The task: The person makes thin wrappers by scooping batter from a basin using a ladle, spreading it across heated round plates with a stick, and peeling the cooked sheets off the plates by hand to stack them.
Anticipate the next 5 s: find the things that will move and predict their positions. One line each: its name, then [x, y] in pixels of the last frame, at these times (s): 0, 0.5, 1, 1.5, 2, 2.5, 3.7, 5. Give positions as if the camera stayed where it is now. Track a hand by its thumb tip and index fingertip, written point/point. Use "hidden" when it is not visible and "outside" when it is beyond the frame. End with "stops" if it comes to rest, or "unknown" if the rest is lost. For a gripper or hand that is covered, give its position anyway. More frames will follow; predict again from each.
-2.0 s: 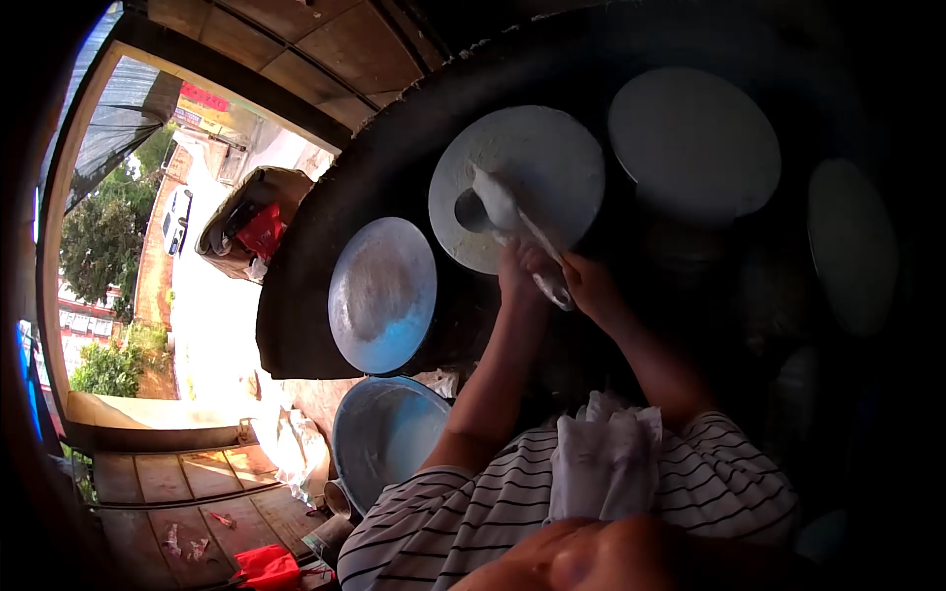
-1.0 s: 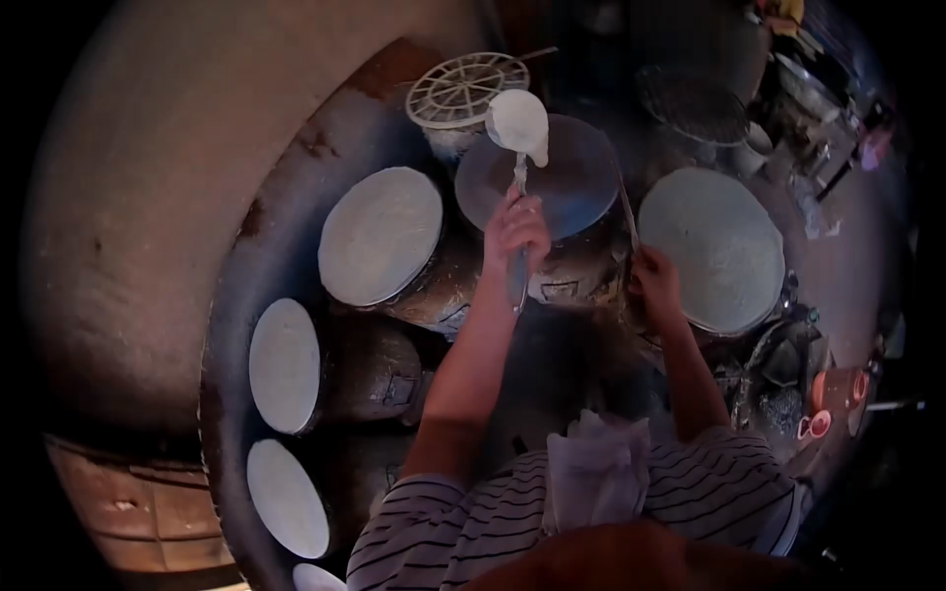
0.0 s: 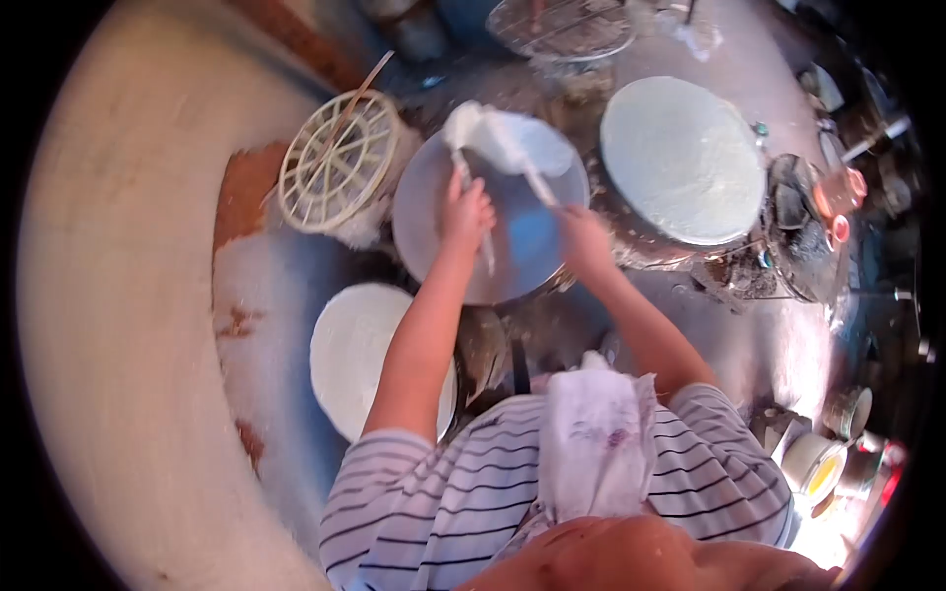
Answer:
metal ladle: [467, 180] [424, 211] [420, 235] [433, 255] [488, 290] [526, 262] [449, 380] [467, 357]
flat wooden spreading stick: [535, 180] [533, 152] [505, 165] [494, 104] [507, 163] [484, 174] [541, 271] [585, 258]
left hand: [480, 183]/[464, 165] [440, 224]/[423, 204] [437, 250]/[412, 228] [461, 271]/[427, 258] [529, 305]/[489, 293] [565, 290]/[529, 276] [494, 403]/[445, 384] [509, 387]/[461, 358]
right hand: [567, 233]/[554, 214] [581, 208]/[568, 197] [557, 200]/[542, 194] [557, 117]/[542, 117] [538, 142]/[525, 144] [500, 150]/[484, 155] [603, 297]/[587, 279] [616, 290]/[602, 284]

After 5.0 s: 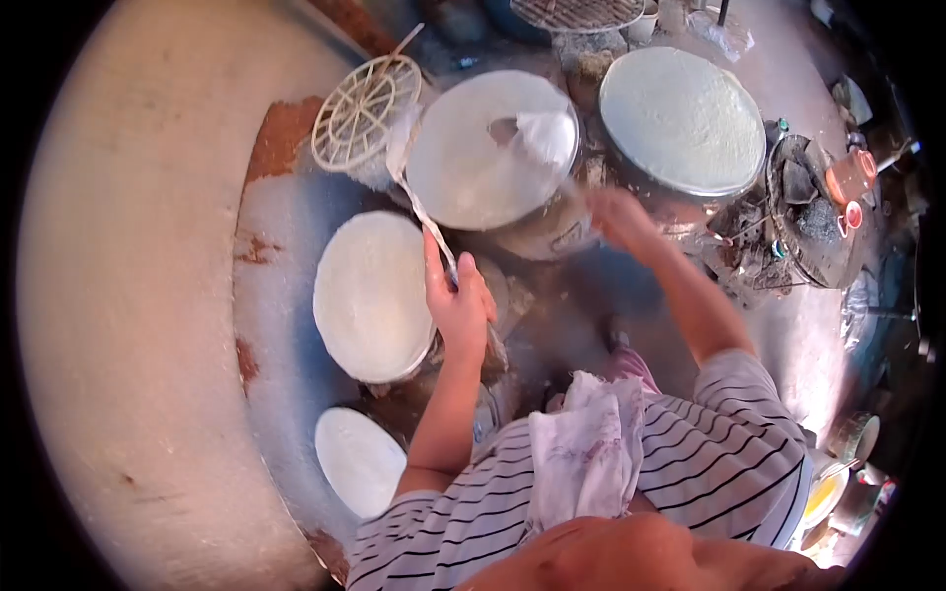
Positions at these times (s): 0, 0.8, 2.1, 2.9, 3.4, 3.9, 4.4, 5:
metal ladle: [430, 229] [512, 132] [520, 165] outside [701, 577] outside hidden hidden
flat wooden spreading stick: [565, 180] [554, 129] [529, 160] [650, 530] [657, 585] outside hidden hidden
left hand: [465, 262]/[427, 235] [535, 150]/[507, 133] [510, 168]/[517, 177] outside [699, 575]/[697, 580] outside unknown
right hand: [593, 211]/[583, 209] [579, 160]/[569, 146] [578, 184]/[568, 177] [655, 473]/[647, 486] [651, 579]/[649, 580] outside/[657, 589] unknown

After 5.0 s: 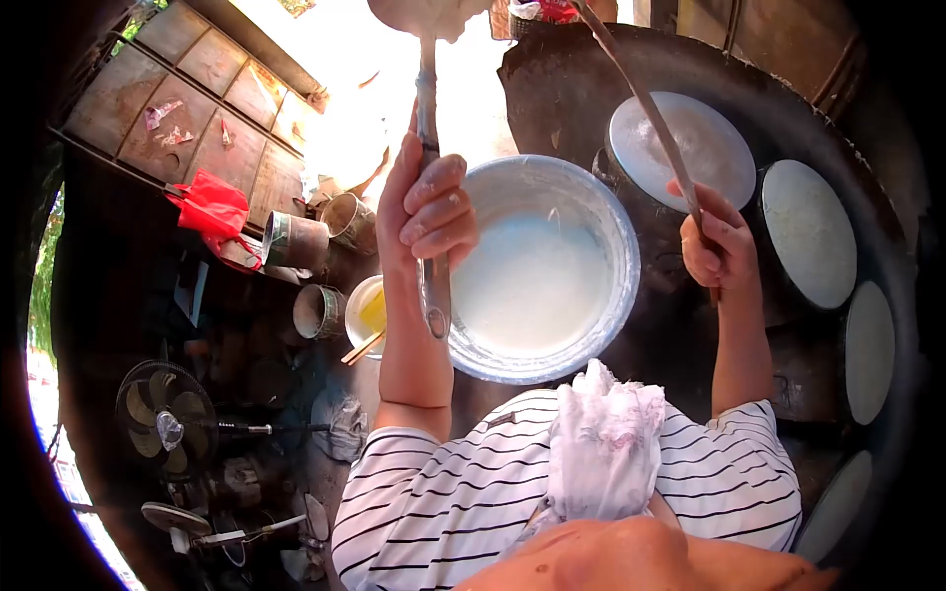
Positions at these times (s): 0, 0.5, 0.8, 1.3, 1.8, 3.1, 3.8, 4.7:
metal ladle: [427, 118] [631, 114] [752, 140] [739, 151] [712, 134] [671, 113] [692, 159] [688, 147]
flat wooden spreading stick: [662, 133] [741, 184] [751, 239] [753, 214] [745, 175] [723, 135] [694, 120] [684, 135]
left hand: [408, 136]/[411, 191] [626, 113]/[611, 142] [747, 137]/[735, 149] [740, 155]/[742, 148] [717, 142]/[711, 124] [664, 122]/[665, 138] [687, 163]/[694, 178] [686, 158]/[695, 172]
right hand: [708, 213]/[669, 183] [759, 241]/[745, 215] [754, 300]/[767, 277] [748, 244]/[755, 230] [743, 221]/[745, 209] [739, 178]/[732, 167] [726, 153]/[719, 147] [727, 160]/[716, 152]

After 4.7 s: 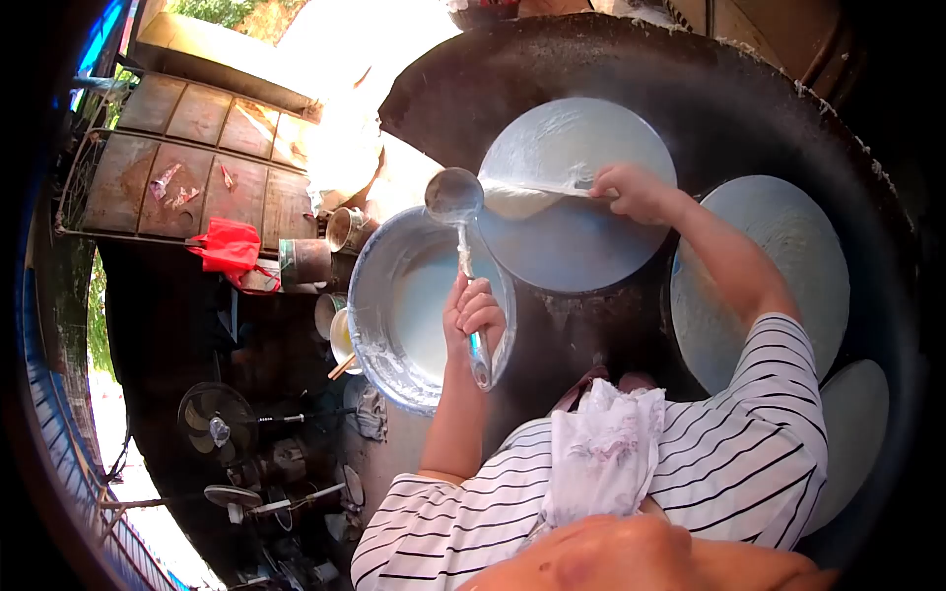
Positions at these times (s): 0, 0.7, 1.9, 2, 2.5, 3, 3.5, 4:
metal ladle: [464, 259] [454, 259] [333, 330] [336, 327] [398, 299] [478, 279] [569, 238] [525, 212]
flat wooden spreading stick: [540, 188] [575, 231] [508, 296] [512, 318] [529, 301] [625, 300] [637, 251] [624, 261]
left hand: [462, 272]/[457, 300] [446, 268]/[445, 296] [339, 333]/[331, 355] [342, 332]/[333, 353] [399, 312]/[389, 340] [478, 297]/[489, 281] [561, 243]/[579, 239] [534, 197]/[516, 214]
right hand: [614, 206]/[596, 198] [668, 261]/[646, 248] [499, 319]/[508, 309] [508, 352]/[515, 338] [546, 356]/[550, 340] [629, 369]/[631, 351] [642, 286]/[647, 263] [636, 287]/[639, 272]

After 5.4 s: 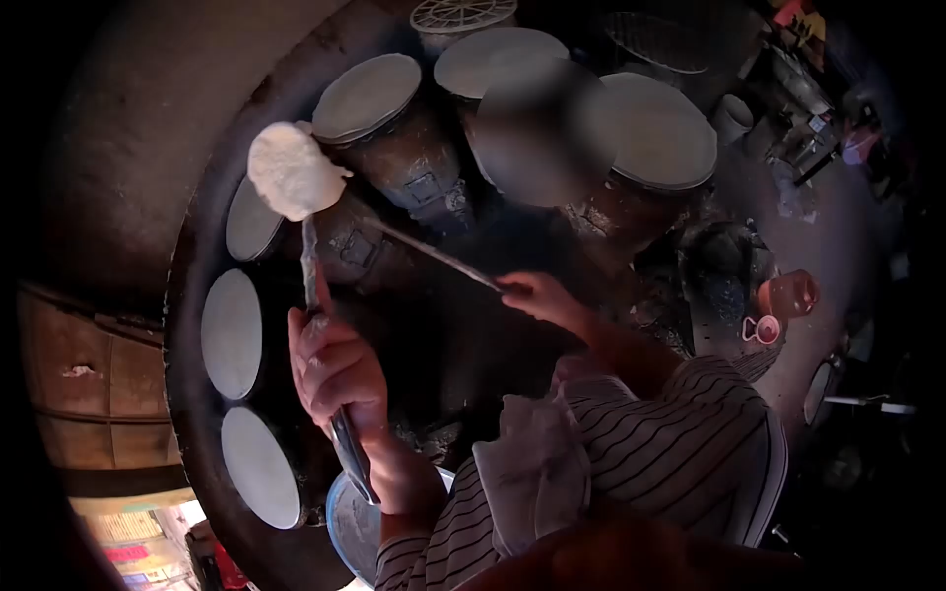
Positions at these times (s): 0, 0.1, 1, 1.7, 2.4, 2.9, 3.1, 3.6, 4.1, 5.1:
metal ladle: [312, 281] [427, 182] [344, 467] hidden hidden hidden hidden hidden hidden hidden
flat wooden spreading stick: [443, 259] [597, 217] [357, 217] [302, 127] [432, 57] [598, 24] [717, 144] [753, 150] [756, 135] [723, 15]
thin round wrapper: [365, 96] [365, 96] [365, 96] [373, 97] [356, 77] [526, 71] [644, 109] [651, 144] [662, 126] [663, 12]
left hand: [290, 317]/[319, 256] [394, 213]/[443, 148] [341, 475]/[334, 466] [251, 239]/[246, 241] [319, 71]/[317, 67] [453, 95]/[456, 87] [577, 118]/[582, 111] [642, 83]/[645, 70] [653, 61]/[651, 58] outside
right hand: [507, 302]/[500, 286] [603, 241]/[602, 222] [376, 232]/[374, 225] [354, 105]/[353, 97] [422, 63]/[424, 73] [568, 53]/[580, 56] [695, 139]/[705, 148] [720, 173]/[722, 184] [722, 150]/[728, 155] [702, 19]/[709, 29]

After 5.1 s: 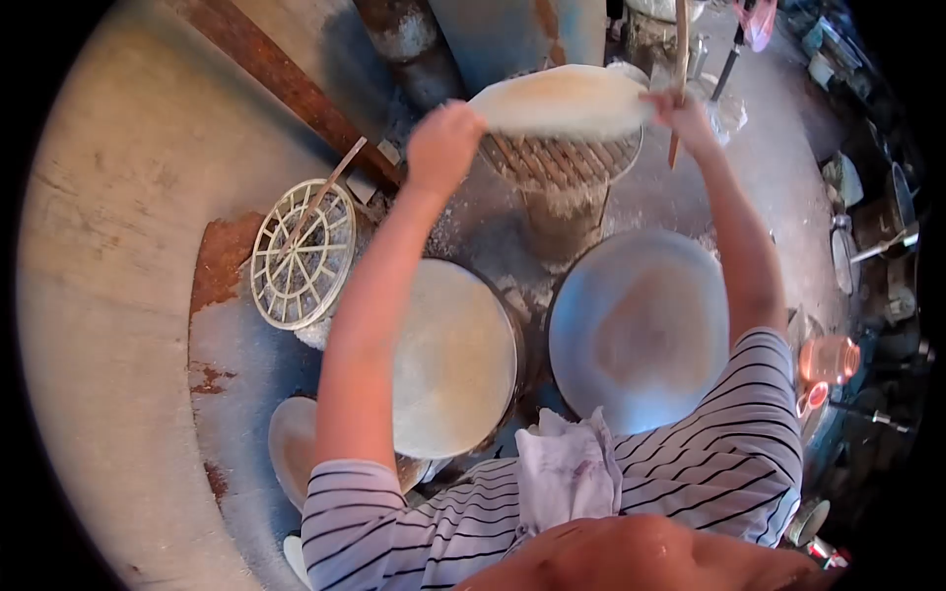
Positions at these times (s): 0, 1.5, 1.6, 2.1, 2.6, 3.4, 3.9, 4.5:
flat wooden spreading stick: [680, 66] [284, 536] [272, 540] [273, 575] [258, 574] [538, 407] [694, 62] [645, 147]
thin round wrapper: [562, 100] hidden hidden hidden hidden [539, 338] hidden hidden
thin round wrapper: [296, 558] [296, 558] [296, 558] [320, 582] outside [407, 478] [559, 105] [554, 128]
left hand: [477, 129]/[475, 129] outside outside outside outside [282, 515]/[279, 510] [488, 142]/[493, 136] [435, 412]/[427, 397]
right hand: [649, 95]/[665, 108] [289, 519]/[283, 515] [278, 526]/[275, 521] [280, 549]/[276, 546] [271, 573]/[268, 569] [514, 468]/[539, 456] [662, 117]/[647, 100] [640, 130]/[629, 126]

